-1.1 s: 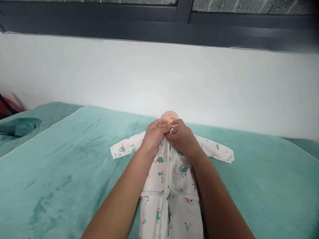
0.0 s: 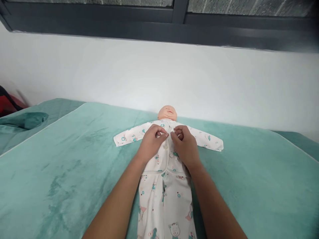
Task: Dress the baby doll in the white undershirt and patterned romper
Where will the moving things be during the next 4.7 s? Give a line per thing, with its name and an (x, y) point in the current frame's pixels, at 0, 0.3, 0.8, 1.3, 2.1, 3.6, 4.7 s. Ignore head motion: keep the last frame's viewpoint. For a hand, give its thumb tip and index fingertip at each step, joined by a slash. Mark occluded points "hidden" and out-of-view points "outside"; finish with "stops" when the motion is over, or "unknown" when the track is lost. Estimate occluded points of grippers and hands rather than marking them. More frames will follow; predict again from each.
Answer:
right hand: (173, 134)/(174, 133) (168, 136)/(171, 136) (174, 133)/(172, 134) (170, 137)/(170, 133) (168, 140)/(165, 134) (172, 138)/(170, 135) (171, 137)/(169, 137)

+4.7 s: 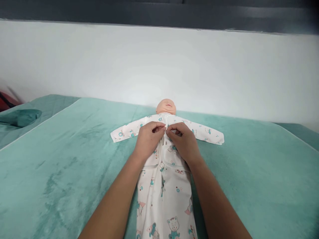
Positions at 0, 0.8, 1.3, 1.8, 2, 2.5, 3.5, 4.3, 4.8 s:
left hand: (165, 129)/(167, 128) (164, 129)/(167, 129) (164, 129)/(167, 128) (163, 130)/(165, 127) (163, 131)/(165, 126) (164, 131)/(165, 130) (164, 139)/(162, 141) (167, 142)/(166, 142) (168, 142)/(165, 142)
right hand: (170, 132)/(167, 132) (171, 131)/(169, 130) (170, 131)/(169, 130) (170, 131)/(169, 130) (170, 129)/(169, 131) (172, 132)/(172, 136) (166, 147)/(169, 149) (174, 142)/(175, 145) (168, 143)/(170, 143)

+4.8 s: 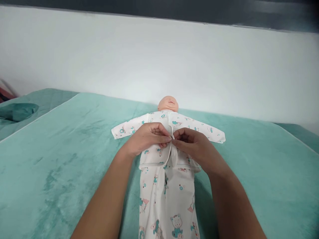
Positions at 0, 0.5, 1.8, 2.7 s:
left hand: (172, 140)/(169, 139) (174, 140)/(167, 142) (171, 137)/(174, 138) (170, 138)/(172, 132)

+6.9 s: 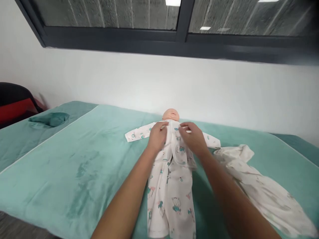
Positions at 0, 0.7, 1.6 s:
right hand: (181, 129)/(181, 128) (173, 124)/(174, 126) (174, 124)/(173, 126)

